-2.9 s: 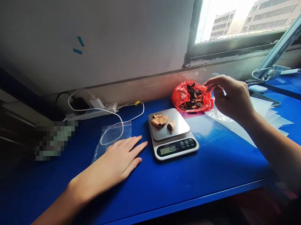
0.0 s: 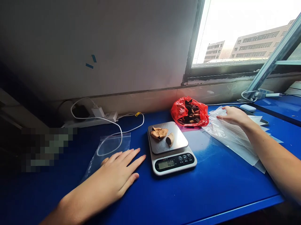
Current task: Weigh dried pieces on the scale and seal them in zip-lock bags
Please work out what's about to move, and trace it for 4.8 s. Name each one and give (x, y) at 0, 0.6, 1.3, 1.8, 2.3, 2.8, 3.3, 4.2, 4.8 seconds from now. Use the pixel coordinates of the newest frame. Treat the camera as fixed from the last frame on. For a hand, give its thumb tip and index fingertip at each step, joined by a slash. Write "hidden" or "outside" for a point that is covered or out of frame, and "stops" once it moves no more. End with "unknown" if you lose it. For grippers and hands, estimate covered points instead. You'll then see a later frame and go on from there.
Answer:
clear zip-lock bag with red seal: (230, 134) (210, 142) (176, 178) (177, 189) (178, 209) (183, 211) (185, 205) (188, 208) (150, 183)
left hand: (136, 172)/(145, 156) (142, 170)/(154, 164) (157, 166)/(157, 175) (161, 171)/(158, 178) (161, 195)/(155, 202) (157, 180)/(149, 189) (157, 180)/(156, 178) (162, 192)/(156, 186) (140, 150)/(138, 138)
right hand: (217, 114)/(221, 111) (204, 122)/(194, 110) (170, 169)/(153, 164) (168, 178)/(151, 167) (164, 196)/(164, 199) (170, 195)/(170, 199) (168, 165)/(169, 170) (165, 171)/(170, 173) (173, 157)/(173, 161)

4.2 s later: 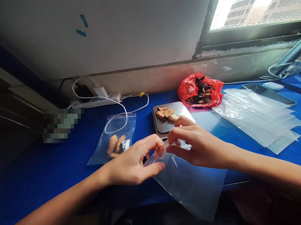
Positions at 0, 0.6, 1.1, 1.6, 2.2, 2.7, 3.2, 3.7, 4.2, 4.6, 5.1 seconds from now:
clear zip-lock bag with red seal: (190, 180) (154, 158) (158, 157) (140, 158) (140, 145) (139, 144) (143, 141) (138, 138) (141, 142) (142, 142) (144, 144)
small pale dried piece: (174, 118) (174, 118) (174, 118) (174, 118) (175, 119) (172, 131) (139, 148) hidden hidden hidden hidden
large tan dried piece: (164, 113) (164, 113) (164, 113) (164, 113) (164, 113) (164, 113) (164, 113) (171, 113) (166, 141) (156, 140) (154, 144)
left hand: (165, 166)/(160, 161) (143, 129)/(141, 117) (168, 175)/(160, 135) (167, 196)/(168, 137) (147, 156)/(147, 113) (151, 156)/(149, 114) (156, 153)/(151, 119) (150, 147)/(134, 113) (157, 148)/(146, 120) (156, 148)/(146, 122) (155, 151)/(151, 123)
right hand: (169, 148)/(174, 150) (178, 135)/(178, 140) (169, 175)/(162, 185) (161, 177)/(141, 174) (177, 121)/(176, 117) (180, 134)/(176, 132) (171, 120)/(164, 107) (176, 122)/(179, 118) (166, 163)/(159, 145) (164, 141)/(163, 141) (166, 160)/(162, 160)

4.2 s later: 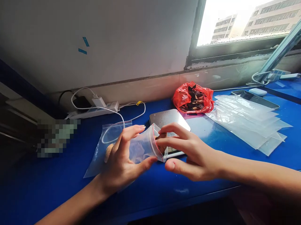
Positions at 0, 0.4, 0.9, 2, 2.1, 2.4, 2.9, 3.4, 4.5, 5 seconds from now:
clear zip-lock bag with red seal: (139, 150) (139, 150) (142, 151) (159, 157) (159, 158) (163, 168) (183, 191) (179, 193) (103, 145) (102, 137)
small pale dried piece: hidden hidden hidden (171, 180) (169, 184) (172, 194) (197, 220) (196, 215) hidden hidden
large tan dried piece: (161, 148) (153, 147) (150, 151) (153, 176) (152, 178) (153, 187) (175, 212) (174, 213) (103, 146) (102, 146)
left hand: (154, 155)/(143, 128) (154, 156)/(143, 130) (152, 158)/(148, 131) (143, 132)/(142, 136) (140, 131)/(141, 135) (139, 134)/(140, 141) (158, 154)/(162, 157) (147, 155)/(150, 163) (106, 116)/(92, 100) (133, 138)/(132, 120)
right hand: (162, 169)/(156, 152) (161, 148)/(160, 147) (163, 167)/(159, 167) (176, 127)/(175, 122) (178, 129)/(177, 126) (182, 136)/(185, 134) (166, 154)/(169, 157) (171, 150)/(176, 154) (190, 107)/(188, 95) (193, 102)/(191, 100)

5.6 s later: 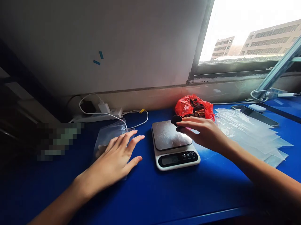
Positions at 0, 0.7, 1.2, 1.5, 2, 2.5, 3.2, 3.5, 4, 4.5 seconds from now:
dark rounded dried piece: (176, 121) (172, 127) (173, 128) (173, 126) (172, 128) (172, 128) (177, 124) stops
small brown dried piece: (181, 129) (179, 135) (176, 138) (178, 137) (176, 138) (178, 137) (179, 137) (179, 136) (180, 138) (180, 140)
left hand: (138, 155)/(143, 138) (139, 160)/(147, 143) (139, 160)/(148, 144) (140, 161)/(148, 145) (140, 161)/(149, 145) (141, 162)/(149, 146) stops
right hand: (181, 130)/(175, 126) (181, 135)/(174, 134) (179, 135)/(172, 135) (181, 132)/(174, 133) (179, 134)/(172, 136) (181, 132)/(173, 135) (179, 131)/(175, 131) (181, 129)/(177, 131) (181, 129)/(178, 130) (183, 128)/(175, 129)

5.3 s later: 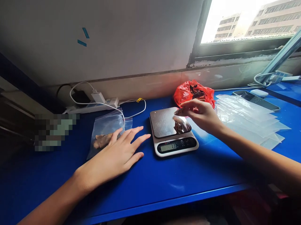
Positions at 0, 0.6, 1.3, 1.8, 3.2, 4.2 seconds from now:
dark rounded dried piece: (182, 111) (177, 110) (177, 115) (184, 109) (167, 117) (167, 117)
left hand: (141, 150)/(150, 137) (178, 138)/(183, 129) (184, 116)/(184, 109) (190, 112)/(196, 98) (142, 119)/(143, 111) (137, 131)/(139, 125)
right hand: (183, 110)/(180, 109) (185, 113)/(182, 112) (188, 111)/(184, 108) (195, 107)/(192, 104) (197, 102)/(194, 100) (191, 106)/(189, 104)

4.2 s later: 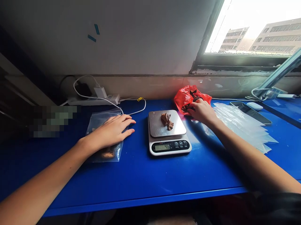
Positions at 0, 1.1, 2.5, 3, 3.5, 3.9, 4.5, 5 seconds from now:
curled brown dried piece: hidden (189, 109) (174, 120) stops
right hand: (189, 110)/(187, 109) (184, 108)/(188, 108) (199, 123)/(197, 120) (198, 122)/(195, 123) (201, 112)/(197, 113) (201, 113)/(197, 113) (196, 110)/(196, 111) (196, 110)/(193, 110)

